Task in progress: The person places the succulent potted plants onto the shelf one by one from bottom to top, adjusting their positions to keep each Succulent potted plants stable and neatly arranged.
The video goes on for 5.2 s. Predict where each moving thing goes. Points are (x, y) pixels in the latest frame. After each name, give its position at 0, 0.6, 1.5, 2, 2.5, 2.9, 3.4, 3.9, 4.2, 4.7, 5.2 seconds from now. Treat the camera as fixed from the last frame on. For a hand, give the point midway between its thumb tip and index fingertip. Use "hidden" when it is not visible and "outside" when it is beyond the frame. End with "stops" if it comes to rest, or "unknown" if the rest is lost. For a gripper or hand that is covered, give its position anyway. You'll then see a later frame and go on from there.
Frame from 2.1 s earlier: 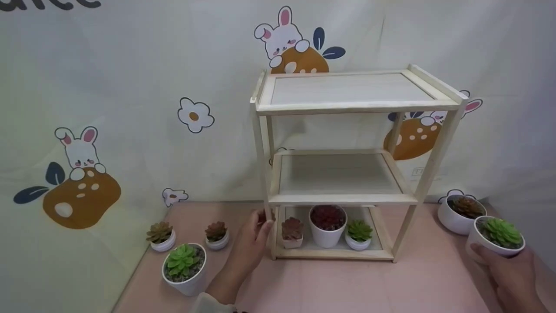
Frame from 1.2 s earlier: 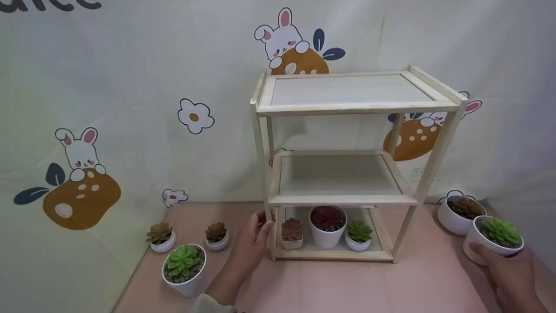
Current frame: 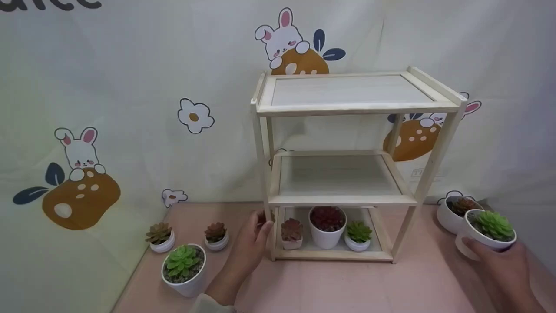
green succulent in tall white pot: (486, 234) (481, 230) (468, 225) (462, 223) (455, 222) (452, 222) (451, 223) (448, 225) (446, 226) (441, 228) (428, 229)
right hand: (478, 232) (471, 226) (460, 225) (453, 223) (445, 226) (442, 226) (441, 225) (440, 226) (438, 227) (434, 231) (422, 233)

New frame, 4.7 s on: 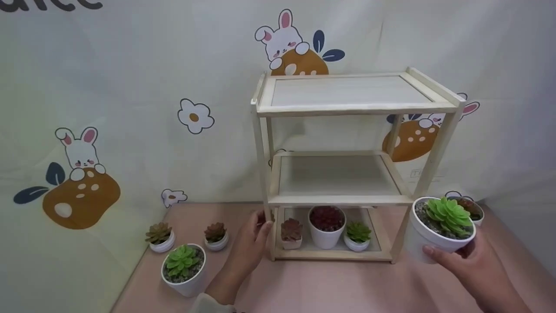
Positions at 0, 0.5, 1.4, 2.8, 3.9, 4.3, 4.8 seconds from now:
green succulent in tall white pot: (440, 228) (427, 229) (399, 219) (342, 187) (312, 183) (307, 178) (304, 176)
right hand: (432, 231) (421, 233) (393, 220) (336, 191) (308, 187) (303, 182) (301, 180)

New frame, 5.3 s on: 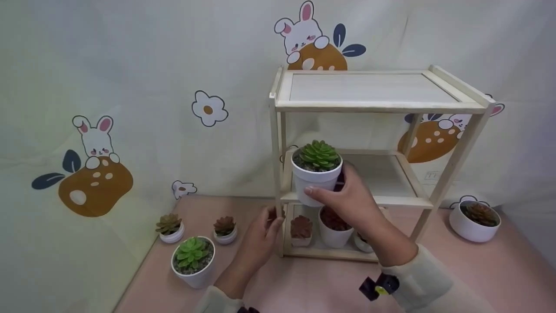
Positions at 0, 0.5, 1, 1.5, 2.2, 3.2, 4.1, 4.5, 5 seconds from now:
green succulent in tall white pot: (316, 172) (315, 170) (313, 167) (311, 165) stops
right hand: (315, 177) (319, 177) (320, 177) (323, 179) (322, 178) (322, 180) (337, 191) (355, 196) (372, 204)

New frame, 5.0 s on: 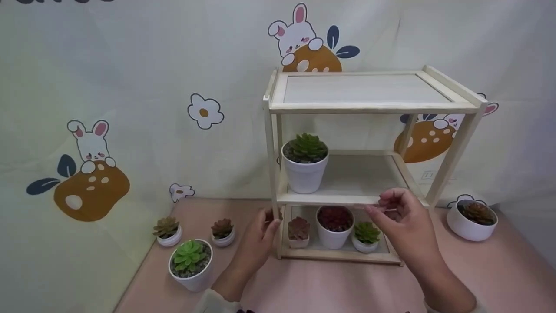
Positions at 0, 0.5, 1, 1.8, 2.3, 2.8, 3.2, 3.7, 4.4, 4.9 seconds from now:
right hand: (368, 204) (388, 210) (400, 211) (440, 202) (470, 194) (481, 196) (485, 202) (492, 209) (486, 218) (474, 217)

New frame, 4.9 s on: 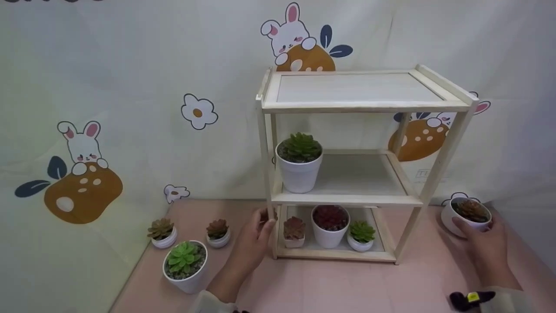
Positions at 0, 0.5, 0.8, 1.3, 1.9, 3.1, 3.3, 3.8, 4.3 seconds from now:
reddish-brown succulent in wide white pot: (467, 217) (466, 216) (466, 217) (467, 216) (467, 216) (464, 216) (464, 215) (461, 209) (458, 203)
right hand: (468, 214) (466, 214) (466, 216) (467, 216) (466, 215) (462, 214) (463, 213) (461, 212) (456, 205)

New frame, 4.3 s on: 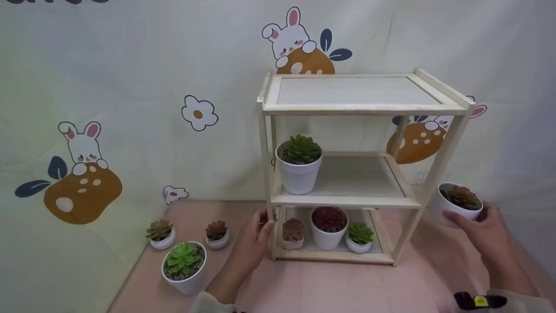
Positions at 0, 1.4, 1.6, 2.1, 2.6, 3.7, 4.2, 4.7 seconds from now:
reddish-brown succulent in wide white pot: (455, 205) (461, 196) (463, 196) (469, 197) hidden (426, 201) (389, 194) (367, 190)
right hand: (453, 207) (462, 195) (464, 195) (472, 194) unknown

